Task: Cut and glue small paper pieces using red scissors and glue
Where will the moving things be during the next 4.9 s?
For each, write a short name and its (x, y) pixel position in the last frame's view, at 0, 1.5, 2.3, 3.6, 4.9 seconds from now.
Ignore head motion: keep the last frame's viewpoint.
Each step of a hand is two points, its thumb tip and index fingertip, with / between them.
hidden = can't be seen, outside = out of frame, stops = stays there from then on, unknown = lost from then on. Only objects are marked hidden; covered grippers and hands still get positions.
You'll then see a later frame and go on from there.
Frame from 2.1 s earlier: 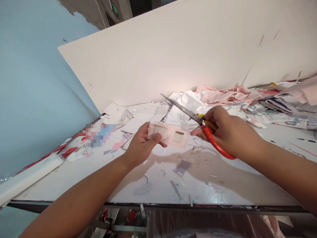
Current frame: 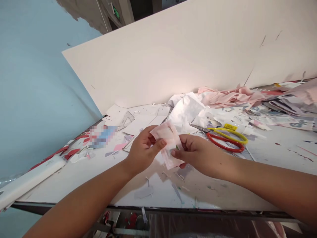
purple flower-print paper piece: (168, 145) (170, 140) (166, 144) (178, 140) (180, 147)
left hand: (164, 140)/(163, 131) (164, 147)/(169, 140) (166, 140)/(167, 140) (168, 162)/(174, 136) (171, 154)/(170, 128)
right hand: (173, 152)/(172, 152) (175, 143)/(177, 144) (177, 141)/(179, 144) (180, 132)/(180, 129) (180, 140)/(178, 136)

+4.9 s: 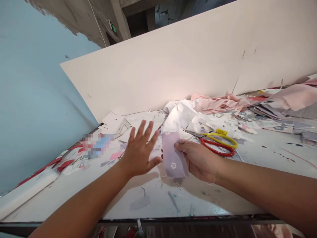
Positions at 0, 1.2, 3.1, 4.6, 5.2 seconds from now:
red and yellow scissors: (210, 140) (210, 140) (205, 123) (186, 147) (181, 151)
purple flower-print paper piece: (173, 154) (164, 159) (156, 140) (152, 157) (152, 157)
left hand: (165, 161)/(164, 136) (165, 150)/(168, 148) (153, 138)/(156, 137) (148, 142)/(149, 133) (153, 145)/(150, 136)
right hand: (174, 146)/(171, 143) (165, 151)/(159, 145) (189, 134)/(203, 135) (182, 160)/(191, 144) (186, 161)/(190, 149)

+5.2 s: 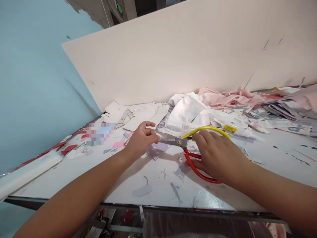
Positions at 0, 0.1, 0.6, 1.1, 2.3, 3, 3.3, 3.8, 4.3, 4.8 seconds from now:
red and yellow scissors: (187, 145) (187, 145) (186, 143) (189, 143) (185, 150) (193, 139) (194, 137) (194, 138) (193, 139) (193, 141)
left hand: (158, 136)/(155, 127) (159, 135)/(155, 127) (157, 130)/(149, 127) (147, 121)/(143, 121) (151, 122)/(149, 124) (152, 127)/(150, 130) (155, 130)/(153, 132) (156, 133)/(155, 134) (142, 130)/(147, 131) (149, 135)/(146, 144)
right hand: (192, 155)/(197, 143) (193, 154)/(197, 144) (193, 150)/(199, 143) (193, 151)/(200, 143) (194, 155)/(195, 148) (195, 149)/(202, 136) (196, 148)/(202, 134) (195, 148)/(201, 135) (194, 150)/(201, 138) (192, 152)/(202, 143)

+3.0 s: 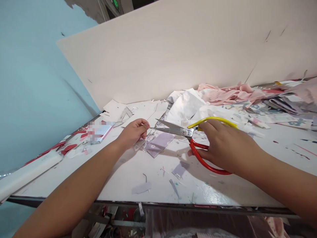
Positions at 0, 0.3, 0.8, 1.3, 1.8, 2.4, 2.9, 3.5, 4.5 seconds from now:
purple flower-print paper piece: (159, 143) (159, 143) (159, 143) (159, 143) (159, 143) (159, 143) (162, 140) (152, 132) (144, 126)
left hand: (150, 124)/(148, 127) (153, 128)/(151, 130) (154, 130)/(154, 131) (141, 128)/(146, 129) (147, 133)/(144, 142) (141, 135)/(145, 135) (164, 142)/(159, 140) (151, 127)/(149, 126) (150, 124)/(147, 120)
right hand: (194, 145)/(200, 132) (195, 144)/(200, 131) (193, 145)/(200, 132) (193, 147)/(200, 134) (191, 148)/(201, 139) (191, 148)/(203, 141) (192, 147)/(206, 141) (191, 146)/(200, 135) (191, 147)/(201, 136)

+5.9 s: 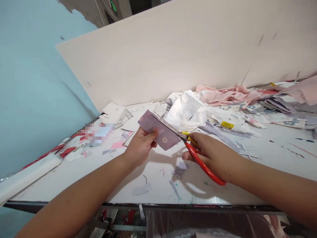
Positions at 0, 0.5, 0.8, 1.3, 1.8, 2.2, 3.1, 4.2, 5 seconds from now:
red and yellow scissors: (189, 143) (189, 142) (189, 142) (190, 143) (189, 143) (189, 143) (189, 144) (190, 145) (193, 138)
purple flower-print paper piece: (159, 131) (160, 132) (160, 132) (162, 133) (161, 134) (162, 134) (164, 137) (166, 139) (161, 136)
left hand: (158, 127)/(157, 127) (158, 128)/(160, 131) (158, 128)/(160, 131) (159, 129)/(162, 135) (155, 127)/(161, 134) (155, 128)/(162, 131) (157, 130)/(162, 139) (160, 134)/(163, 146) (155, 128)/(162, 132)
right hand: (184, 153)/(195, 152) (184, 150)/(197, 151) (185, 151)/(196, 151) (187, 148)/(197, 153) (188, 148)/(196, 154) (188, 150)/(196, 156) (185, 155)/(196, 154) (185, 153)/(196, 156) (186, 145)/(195, 151)

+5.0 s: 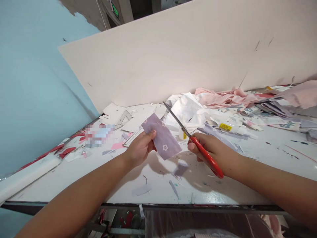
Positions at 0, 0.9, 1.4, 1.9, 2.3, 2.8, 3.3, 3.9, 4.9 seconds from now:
purple flower-print paper piece: (161, 136) (171, 142) (155, 128) (153, 128) (154, 128) (153, 127) (152, 128) (154, 129) (154, 129)
left hand: (156, 129)/(162, 133) (175, 148)/(174, 148) (160, 132)/(160, 137) (160, 133)/(158, 137) (161, 134)/(159, 137) (160, 133)/(159, 137) (159, 133)/(159, 137) (161, 134)/(161, 136) (161, 134)/(161, 138)
right hand: (185, 145)/(194, 152) (182, 152)/(188, 146) (189, 152)/(201, 147) (189, 152)/(200, 148) (189, 150)/(201, 150) (191, 151)/(201, 147) (190, 155)/(197, 146) (187, 152)/(198, 152) (188, 150)/(198, 155)

